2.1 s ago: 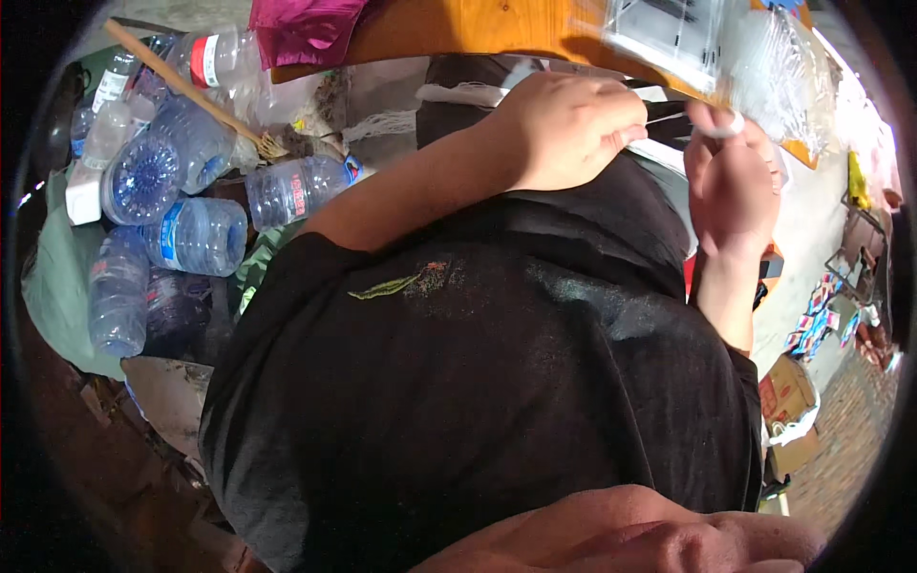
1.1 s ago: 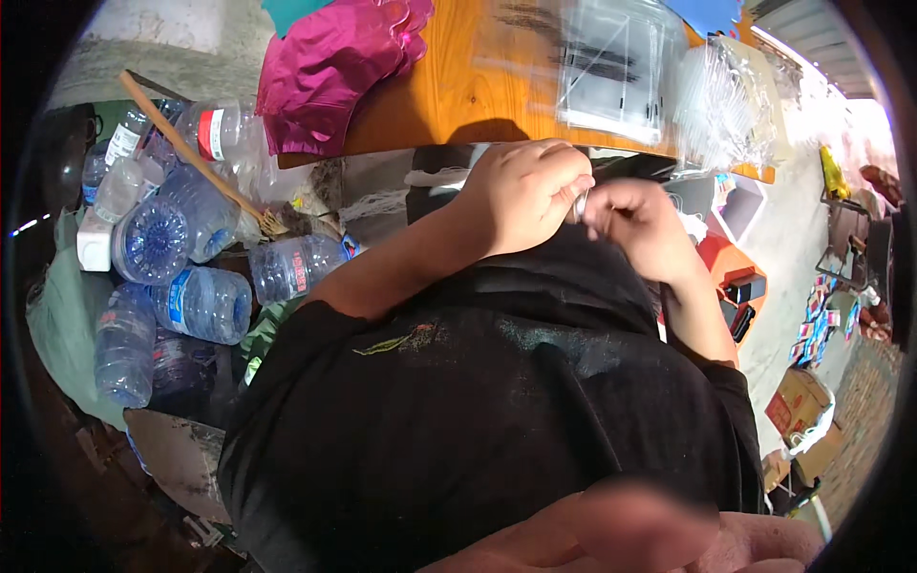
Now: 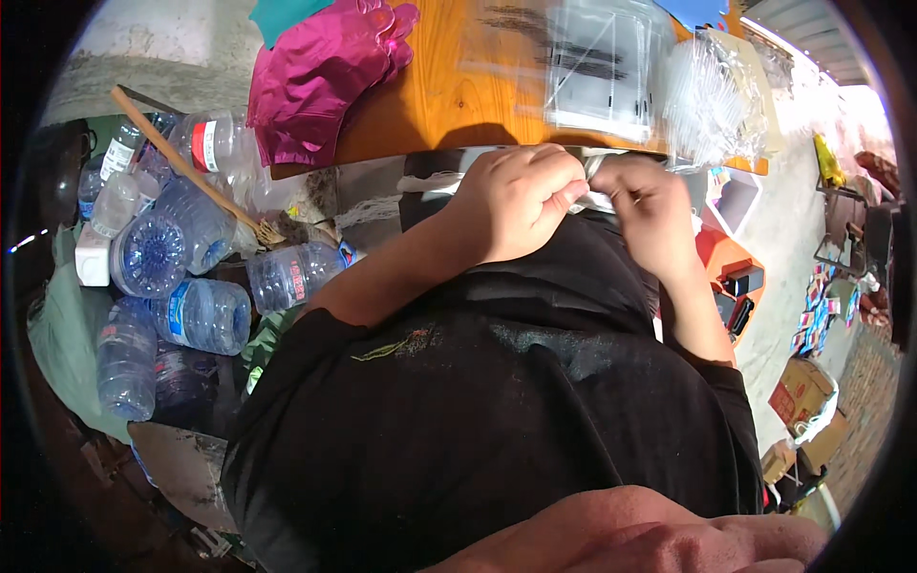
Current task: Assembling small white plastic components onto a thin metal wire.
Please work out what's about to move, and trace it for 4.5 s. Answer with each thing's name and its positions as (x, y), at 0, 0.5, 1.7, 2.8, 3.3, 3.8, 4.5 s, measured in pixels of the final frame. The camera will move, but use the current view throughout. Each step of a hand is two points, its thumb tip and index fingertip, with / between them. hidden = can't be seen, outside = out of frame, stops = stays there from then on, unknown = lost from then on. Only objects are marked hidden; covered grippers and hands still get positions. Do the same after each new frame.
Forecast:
white thread wound into a small coil: (592, 170) (578, 228) (587, 218) (586, 182) (577, 202) (574, 181) (599, 158)
left hand: (576, 184)/(570, 181) (584, 186)/(575, 182) (580, 182)/(574, 175) (580, 184)/(574, 177) (580, 179)/(571, 174) (569, 169)/(566, 172) (552, 138)/(558, 128)
right hand: (609, 178)/(601, 171) (597, 220)/(583, 218) (599, 211)/(584, 217) (598, 186)/(591, 185) (590, 195)/(578, 196) (581, 182)/(572, 180) (612, 161)/(590, 155)

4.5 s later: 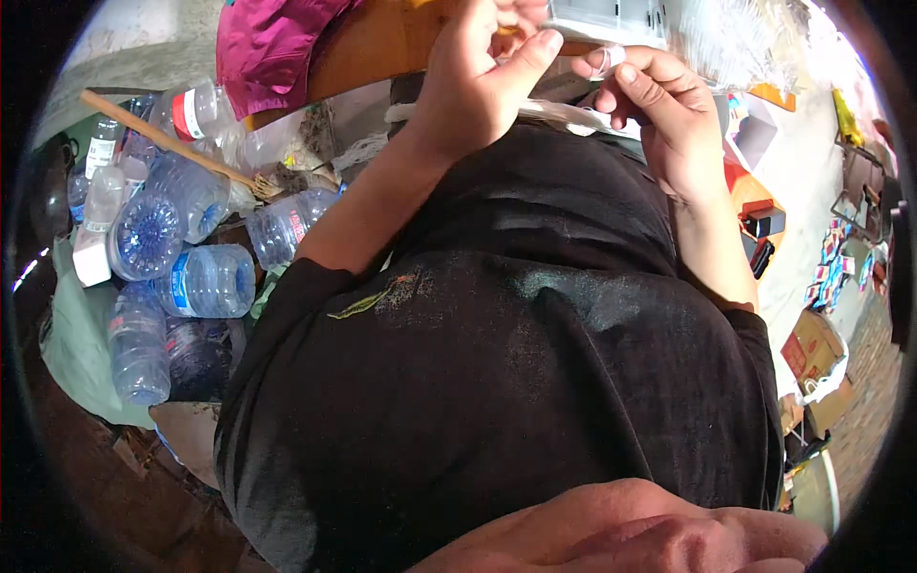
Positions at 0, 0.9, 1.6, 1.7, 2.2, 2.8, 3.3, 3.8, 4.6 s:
white thread wound into a small coil: (609, 60) hidden outside outside hidden hidden hidden hidden hidden
white thread wound into a small coil: hidden hidden hidden hidden hidden hidden hidden (596, 113) (574, 103)
left hand: (548, 38)/(555, 28) (584, 111)/(570, 90) outside outside (564, 133)/(568, 119) (591, 107)/(588, 104) (595, 96)/(592, 96) (553, 99)/(557, 97) (499, 90)/(510, 87)
right hand: (626, 64)/(598, 58) (627, 57)/(601, 91) (633, 114)/(633, 125) (639, 116)/(641, 123) (652, 112)/(657, 110) (650, 111)/(655, 105) (644, 114)/(653, 95) (634, 125)/(633, 116) (646, 132)/(644, 122)

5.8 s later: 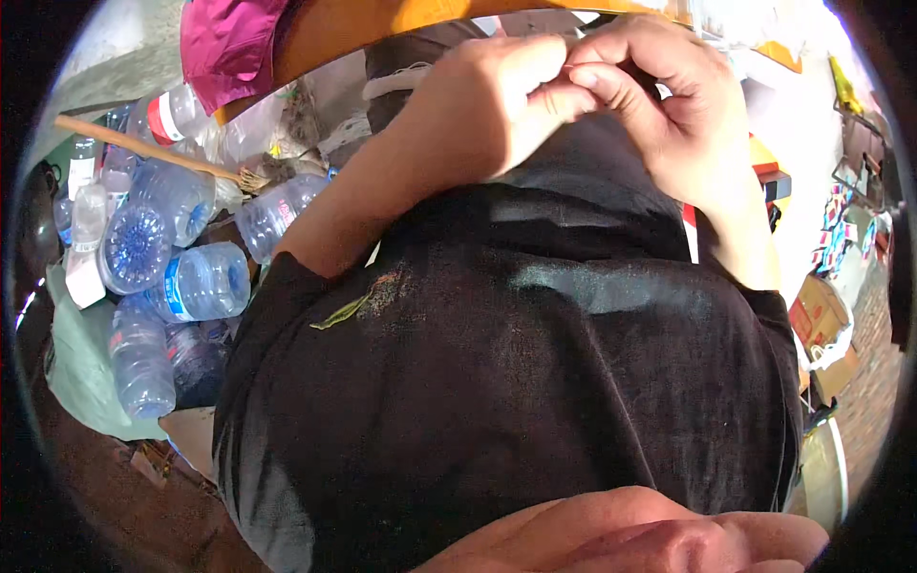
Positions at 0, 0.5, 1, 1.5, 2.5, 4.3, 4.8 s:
white thread wound into a small coil: (569, 70) (499, 52) (514, 56) (570, 71) (589, 44) (578, 48) (565, 65)
left hand: (571, 100)/(572, 73) (316, 49)/(309, 26) (372, 45)/(375, 39) (538, 82)/(546, 67) (555, 37)/(562, 51) (557, 52)/(553, 52) (543, 51)/(549, 46)
right hand: (584, 73)/(590, 61) (649, 99)/(650, 92) (640, 101)/(643, 90) (591, 74)/(588, 69) (626, 31)/(603, 36) (590, 85)/(569, 91) (584, 64)/(564, 79)

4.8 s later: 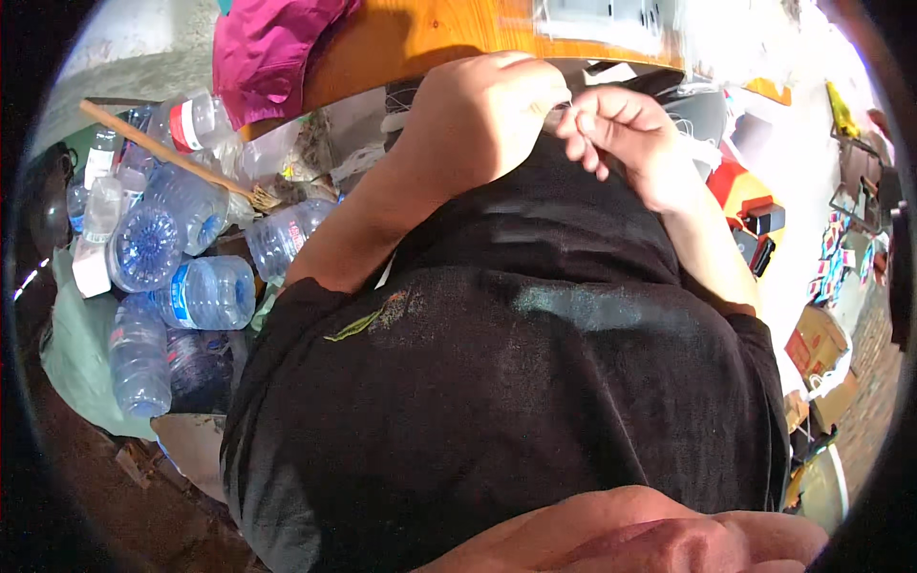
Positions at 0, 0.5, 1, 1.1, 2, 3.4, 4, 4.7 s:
white thread wound into a small coil: (565, 112) (571, 110) (577, 108) (600, 116) (614, 37) (640, 59) (586, 116) (615, 47)
left hand: (546, 99)/(552, 95) (556, 103)/(553, 97) (557, 98)/(555, 93) (552, 90)/(549, 85) (570, 102)/(565, 94) (570, 94)/(562, 85) (576, 92)/(565, 85) (580, 105)/(575, 96)
right hand: (580, 111)/(563, 124) (586, 110)/(576, 118) (593, 118)/(576, 116) (608, 125)/(587, 129) (619, 66)/(597, 62) (635, 74)/(608, 79) (609, 107)/(593, 111) (628, 60)/(613, 58)

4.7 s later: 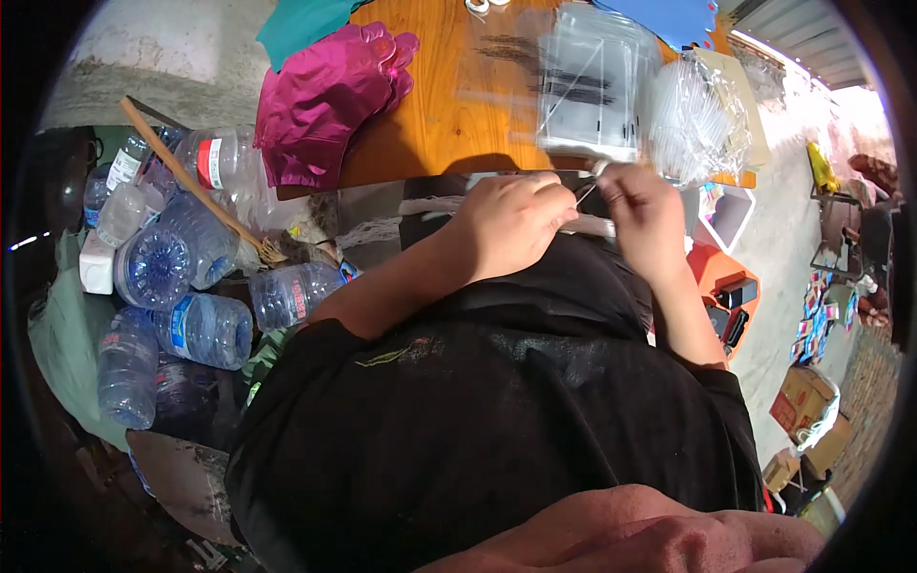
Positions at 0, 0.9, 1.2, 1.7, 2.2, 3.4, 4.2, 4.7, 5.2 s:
white thread wound into a small coil: (598, 170) (576, 210) (617, 168) (589, 171) (563, 222) (566, 221) (568, 221) (593, 237) (642, 166)
right hand: (606, 181)/(596, 178) (586, 210)/(576, 210) (620, 184)/(602, 175) (597, 188)/(589, 183) (586, 205)/(572, 204) (580, 217)/(571, 217) (595, 213)/(584, 211) (596, 233)/(576, 235) (636, 183)/(610, 179)

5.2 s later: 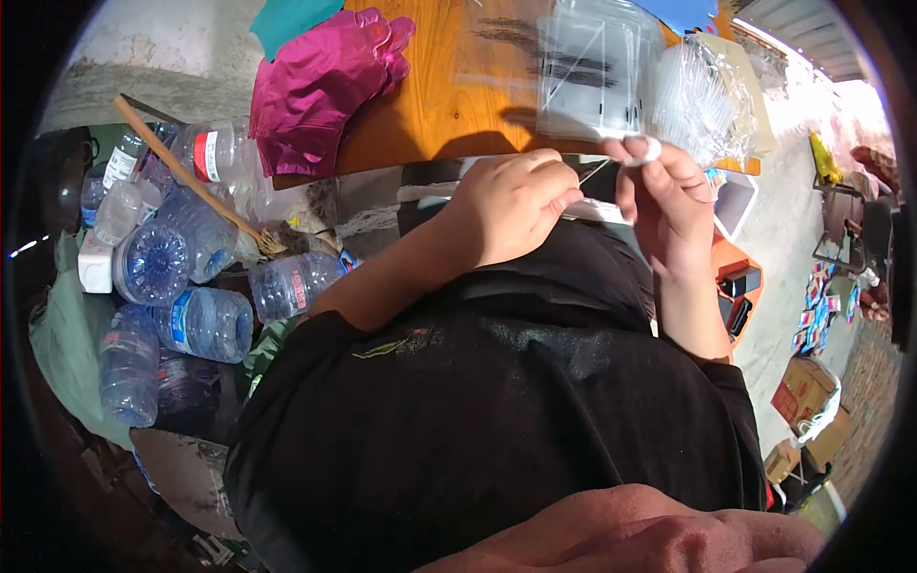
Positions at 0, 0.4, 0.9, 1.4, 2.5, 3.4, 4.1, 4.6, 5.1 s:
white thread wound into a small coil: (648, 150) (653, 149) (611, 143) (590, 160) (571, 213) outside hidden hidden hidden
left hand: (571, 196)/(565, 191) (574, 189)/(568, 183) (575, 191)/(570, 189) (575, 186)/(570, 189) (564, 224)/(558, 208) outside (540, 198)/(545, 184) (574, 201)/(571, 191) (574, 185)/(570, 185)
right hand: (642, 168)/(615, 164) (644, 166)/(621, 154) (612, 159)/(592, 151) (594, 171)/(583, 168) (577, 209)/(564, 212) (621, 195)/(620, 191) (633, 203)/(638, 199) stops

